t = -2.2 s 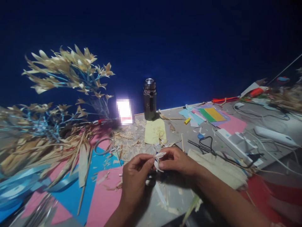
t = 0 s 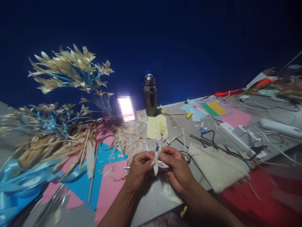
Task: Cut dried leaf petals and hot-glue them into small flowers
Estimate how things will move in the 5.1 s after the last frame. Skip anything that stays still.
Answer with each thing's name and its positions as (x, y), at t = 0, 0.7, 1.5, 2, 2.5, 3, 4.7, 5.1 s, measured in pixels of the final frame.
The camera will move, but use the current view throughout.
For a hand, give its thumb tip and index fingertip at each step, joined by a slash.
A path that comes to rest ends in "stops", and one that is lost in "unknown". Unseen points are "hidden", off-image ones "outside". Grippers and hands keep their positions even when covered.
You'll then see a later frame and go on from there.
small dried-leaf flower: (157, 163) (157, 166) (154, 162) (148, 159) (145, 153) (146, 152) (149, 156) (149, 155)
left hand: (158, 162)/(155, 164) (159, 163)/(155, 165) (159, 161)/(154, 163) (155, 156)/(153, 159) (152, 153)/(149, 152) (150, 154)/(147, 152) (154, 157)/(150, 161) (153, 155)/(150, 159)
right hand: (159, 155)/(161, 153) (158, 163)/(161, 160) (157, 156)/(159, 160) (152, 154)/(153, 159) (151, 154)/(150, 155) (151, 155)/(151, 158) (149, 156)/(154, 157) (160, 146)/(156, 150)

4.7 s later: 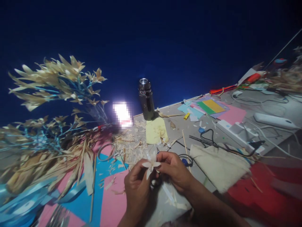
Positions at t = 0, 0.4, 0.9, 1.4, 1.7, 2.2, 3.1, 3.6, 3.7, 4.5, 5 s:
small dried-leaf flower: (151, 166) (151, 164) (156, 168) (153, 169) (140, 164) (132, 158) (143, 157) (146, 159) (148, 159) (148, 166) (159, 169)
left hand: (157, 167)/(152, 171) (156, 164)/(153, 168) (162, 170)/(157, 167) (161, 172)/(156, 172) (151, 167)/(144, 169) (139, 154)/(134, 161) (145, 159)/(143, 162) (140, 159)/(143, 162) (142, 159)/(145, 162) (155, 167)/(149, 174) (163, 173)/(160, 175)
right hand: (151, 167)/(157, 166) (161, 155)/(158, 159) (158, 161)/(162, 168) (160, 157)/(160, 164) (156, 170)/(159, 175) (151, 168)/(155, 172) (154, 158)/(158, 163) (155, 156)/(158, 160) (155, 156)/(158, 160) (159, 149)/(156, 147) (161, 168)/(159, 166)

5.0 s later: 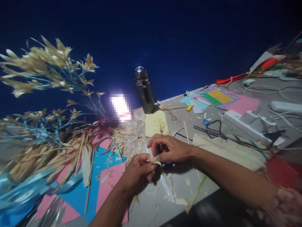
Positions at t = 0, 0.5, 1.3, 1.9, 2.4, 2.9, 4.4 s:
small dried-leaf flower: (154, 161) (155, 165) (141, 158) (142, 155) (146, 155) (139, 147) (133, 150)
left hand: (158, 165)/(156, 167) (161, 167)/(158, 173) (149, 159)/(146, 167) (150, 153)/(147, 157) (149, 154)/(147, 160) (142, 147)/(139, 153) (138, 150)/(136, 156)
right hand: (157, 161)/(155, 158) (158, 163)/(159, 162) (155, 142)/(157, 143) (153, 139)/(156, 142) (153, 137)/(158, 141) (188, 119)/(189, 123) (173, 170)/(172, 156)

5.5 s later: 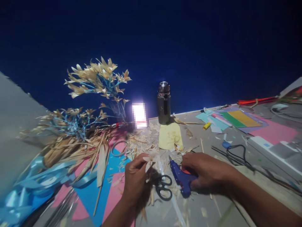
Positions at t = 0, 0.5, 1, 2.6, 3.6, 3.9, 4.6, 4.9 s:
small dried-leaf flower: (150, 160) (151, 160) (157, 165) (162, 168) stops
blue hot glue gun: (184, 178) (193, 150) (192, 159) hidden (194, 168) stops
left hand: (154, 160)/(152, 166) (159, 160)/(153, 167) (157, 165)/(159, 169) (158, 167)/(164, 169) (158, 167)/(163, 170) stops
right hand: (194, 186)/(189, 175) (202, 163)/(186, 157) (207, 176)/(190, 173) unknown

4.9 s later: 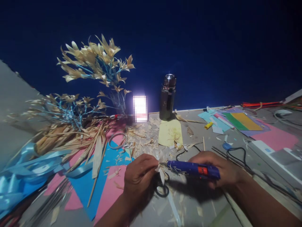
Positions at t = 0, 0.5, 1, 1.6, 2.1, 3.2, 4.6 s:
small dried-leaf flower: (161, 167) (148, 159) (161, 168) (169, 171) (166, 165) (107, 158) (55, 175)
blue hot glue gun: (196, 170) (191, 164) (177, 171) (179, 173) stops
left hand: (156, 165)/(162, 168) (154, 158)/(150, 166) (168, 170)/(162, 176) (169, 173)/(168, 175) (172, 172)/(166, 174) (111, 162)/(109, 162) (53, 166)/(60, 171)
right hand: (213, 195)/(202, 182) (195, 181)/(194, 170) (181, 172)/(172, 166) (180, 187)/(170, 177) (182, 179)/(169, 169) (182, 155)/(186, 160) (177, 158)/(184, 166)

